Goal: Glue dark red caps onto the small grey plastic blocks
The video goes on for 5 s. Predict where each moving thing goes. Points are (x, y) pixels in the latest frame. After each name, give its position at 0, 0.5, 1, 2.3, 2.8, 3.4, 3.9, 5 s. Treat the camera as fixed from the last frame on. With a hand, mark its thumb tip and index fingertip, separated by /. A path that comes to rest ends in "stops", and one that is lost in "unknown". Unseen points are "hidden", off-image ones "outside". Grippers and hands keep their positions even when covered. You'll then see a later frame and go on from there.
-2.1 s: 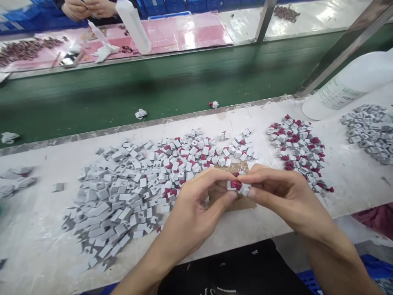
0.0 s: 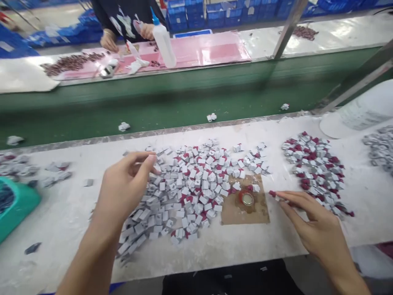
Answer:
grey piece with dark red cap: (275, 195) (261, 206) (269, 199) (269, 199) (243, 134) (231, 115) (221, 126) (221, 126)
grey piece with dark red cap: (285, 107) (285, 107) (285, 107) (285, 107) (285, 107) (285, 163) (284, 203) (274, 203)
small grey plastic block: hidden (235, 207) (253, 194) (268, 198) (237, 135) (227, 130) (219, 127) (219, 127)
left hand: (162, 157)/(162, 162) (236, 207)/(238, 204) (247, 194)/(247, 190) (262, 201)/(265, 196) (227, 137)/(231, 132) (230, 122)/(230, 115) (168, 157)/(169, 157) (232, 198)/(235, 204)
right hand: (283, 204)/(276, 198) (266, 210)/(257, 207) (266, 201)/(265, 197) (265, 201)/(263, 196) (244, 121)/(235, 112) unknown

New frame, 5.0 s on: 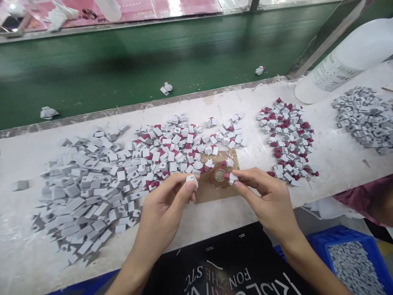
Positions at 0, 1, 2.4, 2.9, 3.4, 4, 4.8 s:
grey piece with dark red cap: (232, 177) (237, 172) (190, 76) (170, 83) stops
grey piece with dark red cap: (260, 70) (260, 70) (233, 98) (252, 177) (258, 178) (237, 178) (239, 170)
small grey plastic block: (192, 180) (224, 171) (188, 77) (167, 84) stops
small grey plastic block: hidden hidden hidden hidden (160, 167) (206, 182) (213, 169)
left hand: (193, 179)/(198, 185) (226, 171)/(231, 166) (202, 96)/(202, 86) (114, 140)/(108, 146) (154, 168)/(156, 158) (210, 186)/(211, 181) (218, 172)/(220, 166)
right hand: (234, 182)/(229, 174) (237, 174)/(234, 163) (232, 98)/(228, 89) (245, 180)/(245, 174) (255, 178)/(252, 174) (237, 180)/(234, 173) (239, 171)/(237, 164)

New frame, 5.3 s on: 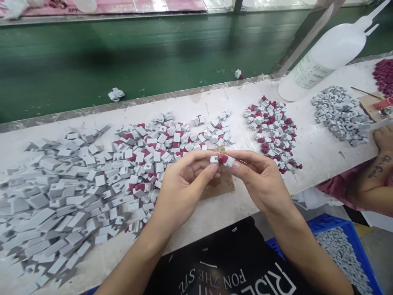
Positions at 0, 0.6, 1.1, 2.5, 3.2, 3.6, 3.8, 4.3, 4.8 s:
grey piece with dark red cap: (227, 161) (211, 118) (191, 78) (115, 85) stops
grey piece with dark red cap: (239, 75) (239, 75) (214, 73) (222, 186) (210, 183) (212, 182) (220, 181) (229, 175) (225, 174)
small grey plastic block: (214, 160) (204, 118) hidden (105, 87) stops
small grey plastic block: hidden hidden hidden hidden hidden (198, 212) (199, 201) (213, 173) (216, 173)
left hand: (224, 163)/(223, 159) (203, 117)/(207, 116) (194, 74)/(192, 66) (92, 187)/(96, 190) (195, 215)/(203, 215) (196, 215)/(204, 209) (202, 202)/(205, 195) (223, 178)/(222, 168) (227, 180)/(226, 174)
right hand: (228, 162)/(227, 155) (219, 114)/(214, 105) (208, 75)/(207, 72) (233, 184)/(232, 178) (222, 182)/(214, 180) (222, 182)/(214, 179) (225, 179)/(222, 172) (231, 173)/(229, 167) (226, 177)/(220, 170)

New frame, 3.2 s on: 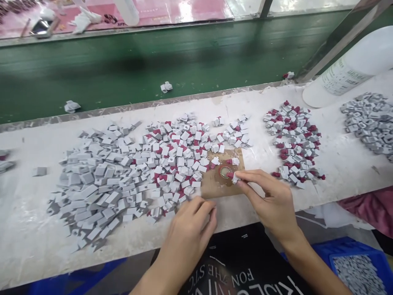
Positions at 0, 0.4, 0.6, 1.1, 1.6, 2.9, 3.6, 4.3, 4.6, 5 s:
grey piece with dark red cap: (233, 177) (235, 177) (244, 176) (256, 170) (250, 170) (165, 80) stops
grey piece with dark red cap: (289, 75) (289, 75) (289, 75) (289, 75) (289, 75) (241, 93) (242, 187) (231, 177) (232, 176) (250, 174)
small grey plastic block: hidden (214, 206) (218, 195) (235, 169) (238, 169) (163, 81) stops
left hand: (211, 209)/(217, 209) (211, 209)/(218, 205) (219, 196)/(222, 190) (242, 176)/(242, 167) (247, 178)/(246, 172) (236, 97)/(237, 99) (126, 162)/(125, 161) (204, 213)/(215, 209) (212, 214)/(220, 204) (223, 198)/(225, 194)
right hand: (239, 180)/(232, 177) (239, 180)/(232, 176) (243, 177)/(241, 171) (251, 172)/(250, 165) (244, 175)/(241, 168) (234, 108)/(234, 99) (250, 188)/(249, 186) (239, 180)/(230, 175) (239, 179)/(231, 175) (249, 175)/(247, 168)

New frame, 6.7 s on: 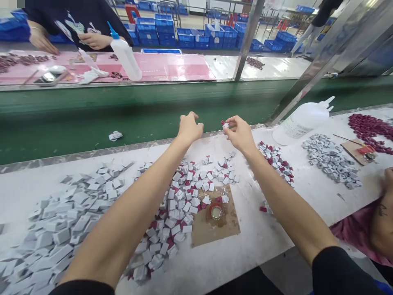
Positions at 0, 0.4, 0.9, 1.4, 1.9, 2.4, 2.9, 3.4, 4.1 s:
grey piece with dark red cap: (201, 125) (168, 151) stops
grey piece with dark red cap: (225, 125) (221, 217) (233, 240) (223, 230) (229, 226) (246, 223) (241, 225) (242, 223) (216, 131)
small grey plastic block: (188, 175) (166, 152) stops
small grey plastic block: hidden hidden hidden (179, 248) (212, 268) (225, 220) (228, 221) (231, 220) (213, 131)
left hand: (212, 122)/(209, 120) (228, 205)/(232, 208) (118, 245)/(111, 235) (177, 261)/(180, 247) (213, 268)/(216, 266) (232, 227)/(229, 223) (237, 228)/(234, 224) (240, 228)/(233, 230) (218, 131)/(212, 135)
right hand: (223, 129)/(222, 125) (228, 207)/(225, 200) (242, 232)/(240, 228) (231, 224)/(225, 223) (232, 221)/(228, 218) (245, 217)/(240, 210) (239, 222)/(236, 217) (241, 220)/(237, 219) (263, 174)/(260, 170)

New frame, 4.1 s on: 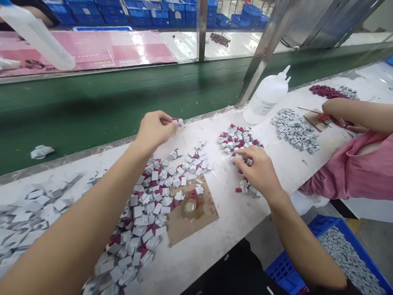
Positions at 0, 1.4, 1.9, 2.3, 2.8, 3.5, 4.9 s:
grey piece with dark red cap: (178, 122) (96, 155) stops
grey piece with dark red cap: (235, 157) (201, 237) (207, 227) (183, 232) (185, 228) (181, 246) (152, 119)
grey piece with dark red cap: hidden (196, 118) (196, 118) (196, 118) (196, 118) (196, 118) (174, 115)
small grey plastic block: (175, 123) (94, 157) stops
small grey plastic block: hidden hidden (58, 289) (177, 273) (179, 277) (174, 242) (150, 119)
left hand: (179, 122)/(175, 127) (105, 291)/(113, 268) (58, 292)/outside (179, 269)/(181, 281) (183, 270)/(189, 268) (193, 226)/(194, 219) (158, 117)/(155, 111)
right hand: (233, 159)/(231, 156) (222, 223)/(218, 221) (225, 214)/(220, 213) (205, 218)/(195, 217) (204, 217)/(194, 216) (203, 223)/(200, 214) (173, 117)/(171, 112)

